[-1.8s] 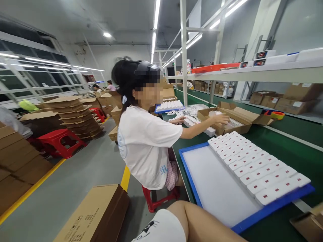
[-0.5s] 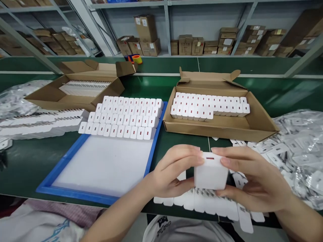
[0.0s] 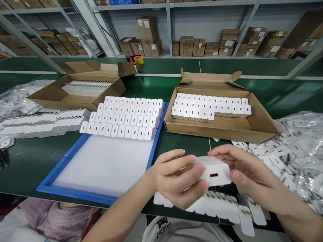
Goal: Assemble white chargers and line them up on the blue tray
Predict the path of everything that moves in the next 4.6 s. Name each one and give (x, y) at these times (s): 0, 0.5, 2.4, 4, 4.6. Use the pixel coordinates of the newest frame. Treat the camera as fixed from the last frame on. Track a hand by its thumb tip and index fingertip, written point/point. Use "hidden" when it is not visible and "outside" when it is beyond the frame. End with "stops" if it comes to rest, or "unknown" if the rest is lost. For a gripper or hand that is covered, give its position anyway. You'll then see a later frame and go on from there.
white charger: (212, 171) (211, 170) (225, 111) (216, 116) (216, 116)
white charger body: hidden hidden (180, 176) (180, 176) (194, 156)
left hand: (196, 182)/(194, 187) (196, 170)/(193, 179) (179, 138)/(177, 128) (180, 138)/(182, 135) (183, 137)/(187, 144)
right hand: (226, 174)/(211, 154) (217, 175)/(212, 162) (213, 119)/(216, 121) (197, 225)/(212, 233) (203, 153)/(199, 150)

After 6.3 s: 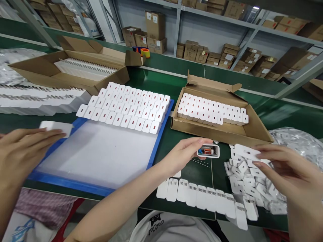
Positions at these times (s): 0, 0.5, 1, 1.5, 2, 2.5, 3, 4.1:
white slotted charger cover: (251, 153) (215, 139) (203, 137) (202, 134) (204, 136) (210, 140) (209, 147) (211, 150)
left hand: (206, 139)/(216, 144) (207, 142)/(216, 150) (201, 134)/(207, 143) (201, 133)/(203, 146) (203, 135)/(207, 145) (208, 138)/(213, 146) (204, 136)/(210, 144) (207, 147)/(215, 145)
right hand: (254, 161)/(257, 160) (222, 149)/(221, 144) (210, 162)/(206, 153) (209, 157)/(203, 152) (210, 161)/(203, 151) (216, 148)/(209, 143) (222, 157)/(212, 154) (212, 153)/(207, 146)

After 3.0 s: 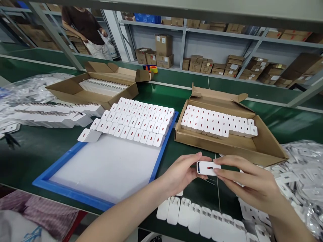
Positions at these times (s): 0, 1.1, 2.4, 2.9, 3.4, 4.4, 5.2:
white charger body: (207, 169) (210, 170) (233, 138) (240, 133) (232, 135) stops
white slotted charger cover: (209, 168) (210, 170) (231, 137) (240, 132) (232, 135) stops
white charger body: (179, 193) (179, 193) (179, 193) (179, 193) (182, 185) (208, 161) (213, 170)
left hand: (205, 153)/(213, 161) (209, 165)/(218, 163) (199, 154)/(193, 144) (191, 150)/(187, 139) (178, 143)/(176, 133) (204, 156)/(211, 153) (208, 163)/(217, 161)
right hand: (227, 177)/(215, 174) (215, 172)/(210, 163) (232, 136)/(232, 133) (232, 129)/(234, 128) (190, 183)/(179, 185) (245, 183)/(241, 177) (249, 170)/(240, 153)

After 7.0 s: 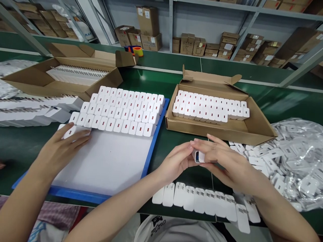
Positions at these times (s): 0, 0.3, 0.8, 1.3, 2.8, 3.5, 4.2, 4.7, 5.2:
white slotted charger cover: (203, 157) (206, 154) (200, 155) (203, 151) (202, 156) (198, 159) (201, 157) (199, 155) (195, 146)
right hand: (206, 165)/(203, 167) (207, 164)/(198, 162) (211, 163)/(204, 158) (216, 162)/(208, 153) (208, 153)/(203, 147) (207, 157)/(201, 146) (209, 156)/(205, 145) (213, 156)/(210, 149) (210, 150)/(207, 152)

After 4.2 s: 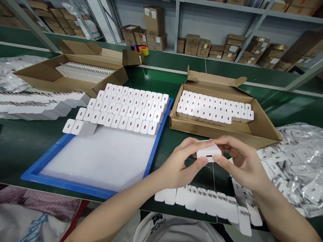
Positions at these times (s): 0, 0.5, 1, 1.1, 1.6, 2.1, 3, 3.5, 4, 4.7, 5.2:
white charger body: (208, 152) (210, 153) (205, 151) (204, 149) (203, 140) (234, 121) (237, 121) stops
white slotted charger cover: (209, 156) (210, 153) (204, 144) (204, 145) (207, 147) (237, 120) stops
white charger body: (244, 221) (244, 221) (244, 221) (244, 221) (244, 221) (244, 221) (244, 221) (244, 221) (244, 221) (241, 178) (200, 146)
white charger body: (254, 214) (254, 214) (254, 214) (254, 214) (254, 214) (254, 214) (254, 214) (254, 214) (254, 214) (252, 181) (209, 150)
left hand: (208, 161)/(216, 144) (204, 150)/(211, 147) (199, 139)/(207, 150) (201, 142)/(206, 149) (202, 148)/(199, 132) (208, 160)/(206, 138) (203, 152)/(202, 141) (206, 227)/(214, 191) (202, 214)/(202, 196) (211, 174)/(207, 161) (199, 159)/(204, 140)
right hand: (213, 156)/(210, 145) (218, 157)/(215, 150) (215, 150)/(211, 152) (214, 151)/(209, 149) (205, 149)/(199, 142) (230, 130)/(231, 120) (249, 132)/(243, 128) (244, 176)/(239, 165) (245, 236)/(239, 198) (236, 189)/(238, 169) (198, 160)/(199, 137)

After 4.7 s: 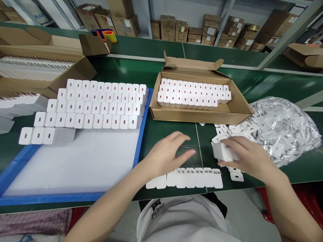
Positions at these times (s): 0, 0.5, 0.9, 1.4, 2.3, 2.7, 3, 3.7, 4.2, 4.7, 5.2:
white charger body: (220, 151) (182, 131) (180, 135) (198, 137) (192, 139) (184, 144) (188, 142) (183, 140) (182, 139) (185, 140) (180, 142)
white charger body: (230, 152) (192, 133) (195, 132) stops
white slotted charger cover: hidden hidden hidden hidden hidden hidden hidden (215, 144) (214, 144) (184, 146) (182, 145)
left hand: (193, 154)/(190, 143) (184, 143)/(186, 126) (184, 140)/(186, 133) (186, 131)/(192, 135) (187, 143)/(196, 132) (193, 148)/(196, 135) (193, 138)/(195, 135) (183, 127)/(194, 133) (182, 127)/(193, 134) (183, 128)/(195, 136) (182, 130)/(194, 139)
right hand: (218, 162)/(219, 145) (184, 144)/(182, 123) (192, 140)/(189, 121) (198, 149)/(191, 131) (199, 150)/(196, 151) (192, 154)/(190, 153) (208, 152)/(207, 132) (217, 135)/(211, 129) (215, 140)/(210, 138) (190, 147)/(182, 145) (193, 146)/(182, 142)

